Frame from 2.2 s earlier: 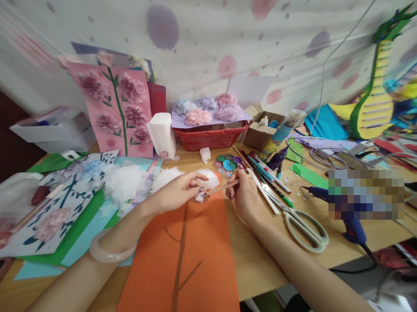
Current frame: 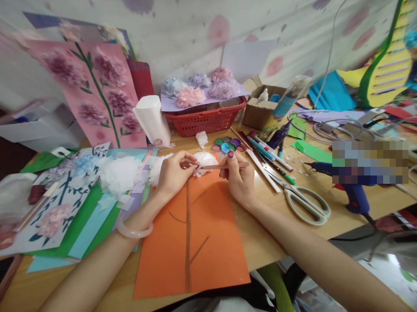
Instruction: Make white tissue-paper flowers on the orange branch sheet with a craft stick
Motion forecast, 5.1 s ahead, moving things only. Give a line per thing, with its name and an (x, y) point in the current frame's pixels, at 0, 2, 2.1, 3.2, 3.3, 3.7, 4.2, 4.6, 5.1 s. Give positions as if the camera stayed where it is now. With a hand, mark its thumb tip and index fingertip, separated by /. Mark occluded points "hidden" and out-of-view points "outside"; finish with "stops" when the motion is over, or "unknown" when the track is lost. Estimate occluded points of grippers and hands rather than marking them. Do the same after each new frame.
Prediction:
wooden craft stick: (222, 166) (210, 151) (216, 152) (239, 156) (232, 155) (231, 160) (231, 160) (225, 165) (222, 180)
small white tissue piece: hidden hidden hidden hidden hidden hidden (129, 155) (174, 180) (196, 194)
left hand: (190, 166)/(188, 163) (196, 189)/(191, 170) (195, 189)/(190, 171) (139, 144)/(144, 139) (101, 134)/(106, 136) (126, 161)/(128, 160) (118, 150)/(116, 150) (168, 175)/(167, 163) (191, 191)/(187, 175)
right hand: (224, 152)/(217, 172) (198, 136)/(204, 159) (208, 136)/(208, 159) (241, 144)/(237, 157) (237, 145)/(235, 158) (236, 144)/(232, 161) (234, 145)/(232, 160) (228, 154)/(225, 167) (225, 161)/(223, 182)

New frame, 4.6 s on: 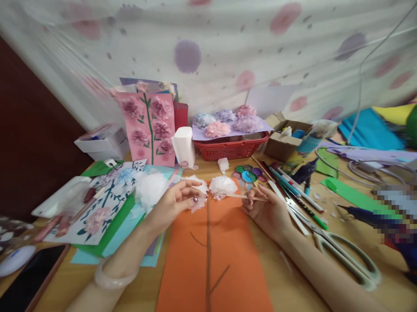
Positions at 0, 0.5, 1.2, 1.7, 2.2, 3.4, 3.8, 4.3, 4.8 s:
wooden craft stick: (246, 197) (243, 212) (236, 215) (240, 213) (240, 216) (250, 188) (249, 194) (244, 200) (247, 197)
small white tissue piece: (197, 204) (216, 221) (217, 223) (214, 221) (216, 221) (210, 198) (213, 195) stops
left hand: (193, 199)/(192, 186) (212, 218)/(208, 200) (212, 218)/(210, 206) (210, 219)/(208, 207) (211, 219)/(210, 206) (205, 201)/(206, 196) (203, 198)/(208, 195) (204, 194)/(207, 191) (204, 194)/(207, 192)
right hand: (250, 187)/(247, 199) (247, 193)/(244, 215) (239, 197)/(239, 221) (245, 193)/(244, 216) (242, 194)/(241, 219) (251, 172)/(240, 189) (251, 180)/(239, 193) (241, 186)/(235, 200) (251, 192)/(238, 201)

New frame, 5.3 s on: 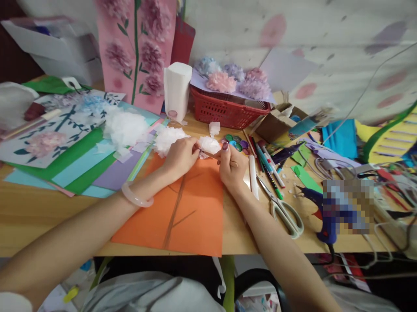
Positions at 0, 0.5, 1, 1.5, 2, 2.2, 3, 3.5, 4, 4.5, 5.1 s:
wooden craft stick: (220, 159) (214, 154) (228, 152) (221, 156) (232, 153) (234, 153) (250, 192) (235, 211) (208, 231) (207, 228) (187, 222)
left hand: (188, 149)/(193, 151) (186, 155)/(192, 155) (186, 158)/(191, 157) (184, 160)/(190, 156) (196, 157)/(197, 153) (197, 155)/(196, 159) (167, 168)/(168, 177) (91, 180)/(94, 208) (160, 198)/(175, 198) (158, 195)/(170, 198) (158, 195)/(173, 206)
right hand: (217, 146)/(210, 161) (203, 139)/(207, 156) (235, 134)/(220, 155) (215, 142)/(210, 159) (243, 136)/(229, 157) (240, 137)/(232, 153) (278, 174)/(238, 191) (239, 194)/(213, 206) (202, 225)/(185, 223) (201, 224)/(185, 220) (184, 241)/(172, 230)

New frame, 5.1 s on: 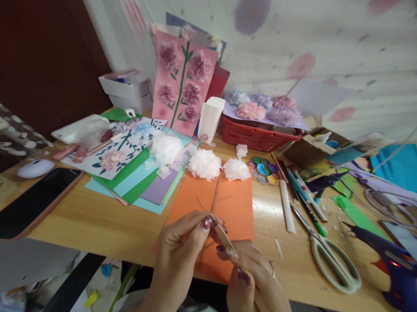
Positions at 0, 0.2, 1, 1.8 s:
wooden craft stick: (231, 250) (232, 250) (235, 237) (229, 244)
left hand: (202, 217)/(214, 230) (201, 216)/(208, 233) (203, 213)/(216, 219) (205, 215)/(212, 217)
right hand: (230, 270)/(216, 255) (238, 268)/(221, 256) (236, 225)/(223, 230) (230, 261)/(218, 251)

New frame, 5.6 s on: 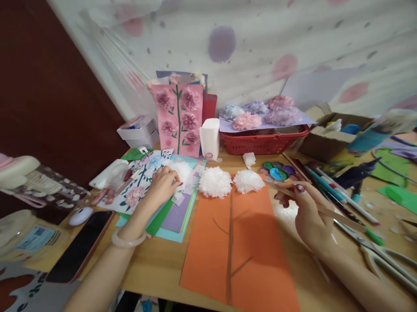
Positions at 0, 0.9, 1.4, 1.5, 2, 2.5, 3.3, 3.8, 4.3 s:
wooden craft stick: (319, 209) (307, 201) (306, 202) (300, 198) (298, 199) (296, 202) (284, 208) (281, 207) (285, 204)
small white tissue piece: hidden hidden hidden hidden hidden (181, 183) (241, 213) (240, 213) (240, 209)
left hand: (171, 183)/(172, 183) (169, 181)/(168, 182) (170, 180)/(168, 183) (168, 176)/(166, 179) (169, 177)/(168, 178) (174, 176)/(172, 176) (232, 209)/(229, 201) (234, 212)/(234, 203) (236, 210)/(232, 199)
right hand: (288, 185)/(269, 187) (282, 183)/(268, 186) (280, 184)/(266, 187) (280, 183)/(266, 187) (277, 184)/(263, 190) (275, 186)/(262, 189) (259, 201)/(250, 199) (258, 198)/(249, 198) (263, 196)/(256, 194)

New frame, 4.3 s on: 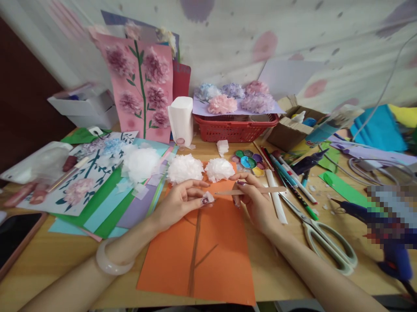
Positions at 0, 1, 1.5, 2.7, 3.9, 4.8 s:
wooden craft stick: (250, 192) (258, 182) (249, 183) hidden (250, 188) (249, 187)
small white tissue piece: (208, 198) (206, 201) (213, 177) hidden hidden hidden
left hand: (204, 201)/(202, 188) (202, 203)/(200, 194) (202, 177)/(204, 170) (194, 198)/(199, 198) (118, 156)/(120, 170) (113, 160)/(114, 159)
right hand: (231, 184)/(225, 182) (238, 173)/(237, 170) (232, 171)/(231, 167) (215, 176)/(213, 172) (233, 181)/(234, 178) (232, 180)/(235, 180)

